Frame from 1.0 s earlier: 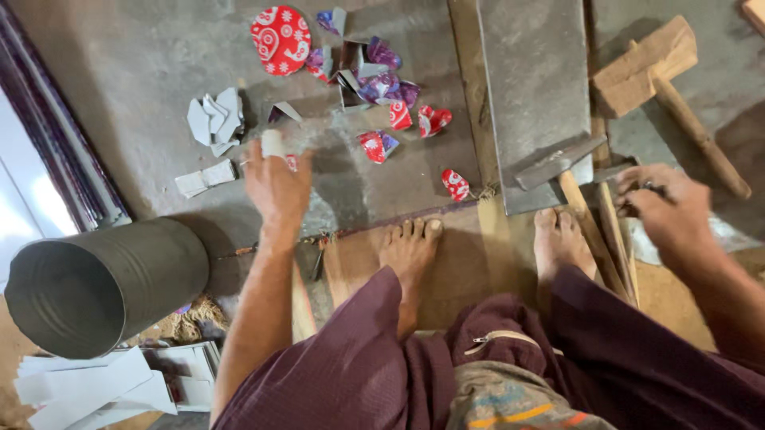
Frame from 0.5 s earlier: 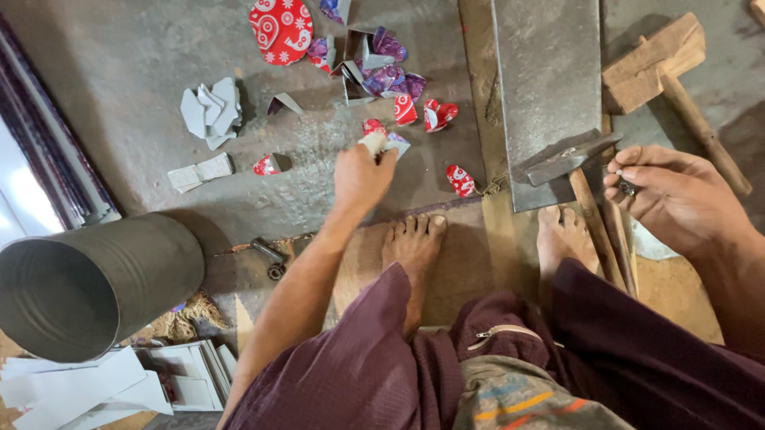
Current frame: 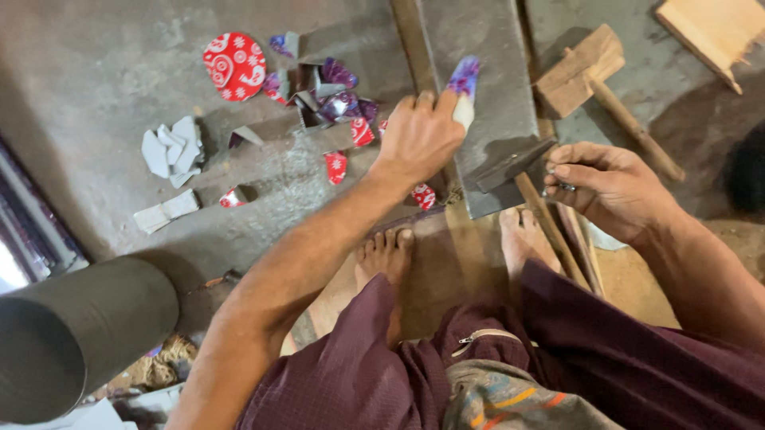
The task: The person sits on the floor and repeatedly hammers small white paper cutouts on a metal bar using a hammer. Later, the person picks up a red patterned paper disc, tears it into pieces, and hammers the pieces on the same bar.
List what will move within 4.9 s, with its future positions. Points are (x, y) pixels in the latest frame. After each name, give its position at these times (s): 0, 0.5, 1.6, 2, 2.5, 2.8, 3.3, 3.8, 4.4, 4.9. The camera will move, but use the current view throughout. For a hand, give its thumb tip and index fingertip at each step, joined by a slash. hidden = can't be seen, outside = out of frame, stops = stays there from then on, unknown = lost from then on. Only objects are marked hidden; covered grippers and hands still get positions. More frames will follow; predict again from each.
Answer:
purple patterned cutout: (464, 76) (453, 89) (467, 112) (469, 113) (468, 108) (471, 111) (457, 104) (459, 128) (429, 90) (457, 102)
metal hammer with wooden handle: (534, 201) (534, 201) (542, 187) (552, 152) (525, 146) (542, 162) (539, 174) (544, 191) stops
small dark metal punch: (567, 186) (550, 107) (583, 162) (583, 162) (583, 162) (583, 162) (583, 162) (586, 184) (493, 106) (580, 149)
left hand: (452, 119)/(457, 98) (448, 84)/(439, 71) (460, 105)/(450, 98) (457, 107)/(450, 100) (457, 107)/(453, 98) (460, 107)/(452, 99) (443, 103)/(448, 90) (455, 120)/(454, 103) (420, 90)/(410, 83) (447, 97)/(440, 91)
right hand: (565, 166)/(561, 160) (509, 118)/(508, 114) (558, 225)/(580, 230) (557, 191)/(580, 189) (546, 189)/(574, 189) (560, 192)/(560, 206) (546, 205)/(555, 223) (590, 167)/(576, 161) (465, 123)/(471, 114) (548, 161)/(568, 154)

